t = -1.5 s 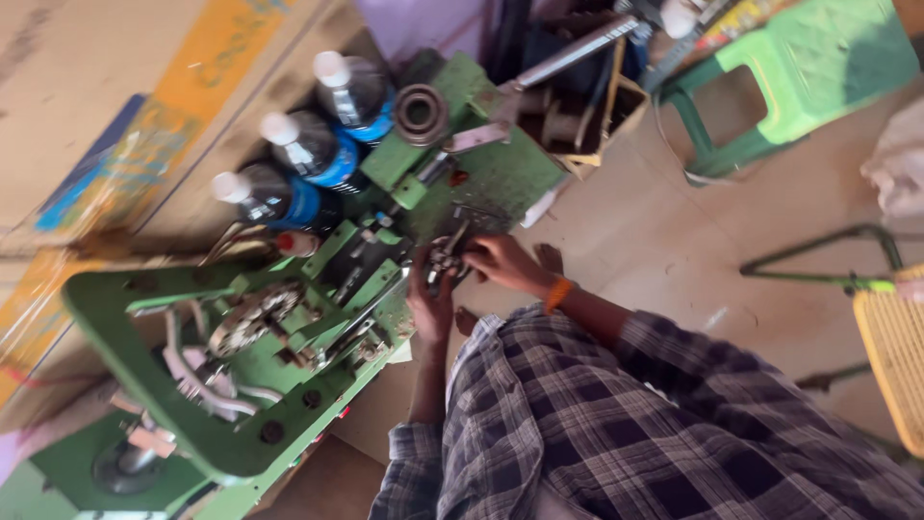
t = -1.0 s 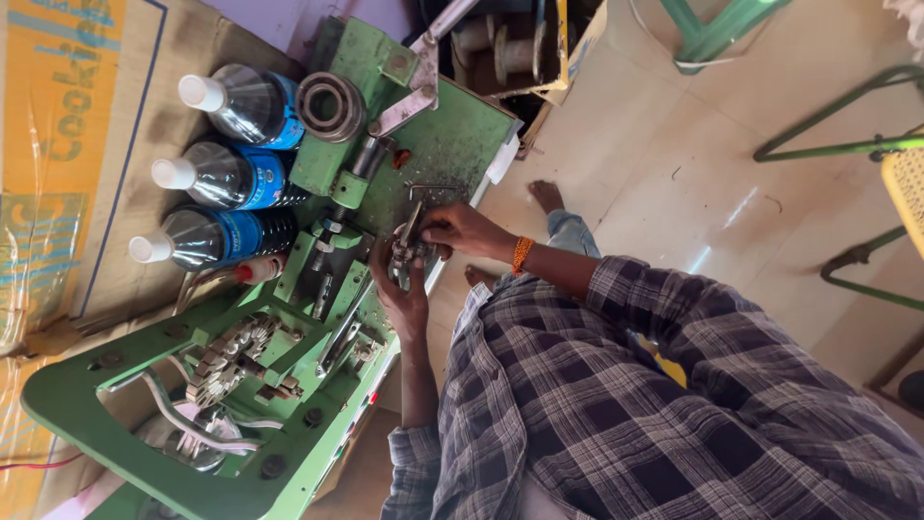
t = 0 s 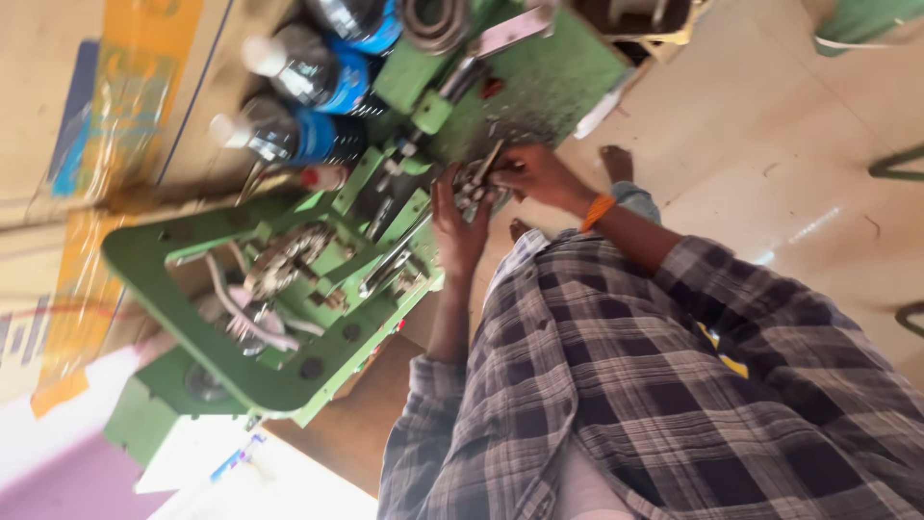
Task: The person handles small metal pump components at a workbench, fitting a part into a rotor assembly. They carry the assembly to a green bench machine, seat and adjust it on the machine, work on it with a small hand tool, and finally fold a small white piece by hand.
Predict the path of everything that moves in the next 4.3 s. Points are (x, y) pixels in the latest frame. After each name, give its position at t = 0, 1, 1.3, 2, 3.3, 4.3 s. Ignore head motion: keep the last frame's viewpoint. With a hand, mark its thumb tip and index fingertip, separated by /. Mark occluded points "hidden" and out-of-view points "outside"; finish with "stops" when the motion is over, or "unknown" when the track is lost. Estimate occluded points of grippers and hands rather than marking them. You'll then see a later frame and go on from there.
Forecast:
left hand: (488, 195)/(459, 168) (485, 194)/(469, 165) (488, 196)/(470, 164) (484, 187)/(454, 165) (457, 193)/(449, 177) outside
right hand: (495, 180)/(492, 179) (476, 167)/(483, 162) (483, 174)/(479, 163) (521, 155)/(520, 155) (607, 166)/(603, 167) outside

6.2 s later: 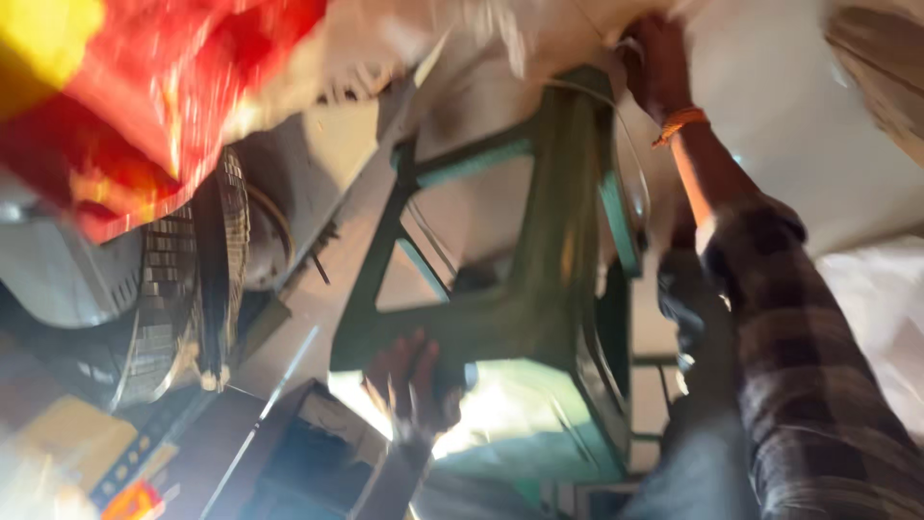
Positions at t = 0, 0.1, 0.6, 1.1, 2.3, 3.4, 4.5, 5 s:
small white paper piece: hidden (631, 125) outside outside outside outside outside outside
left hand: (449, 384)/(426, 347) (451, 373)/(428, 335) outside outside outside outside outside outside
right hand: (609, 15)/(607, 8) (631, 92)/(628, 86) outside outside outside outside outside outside

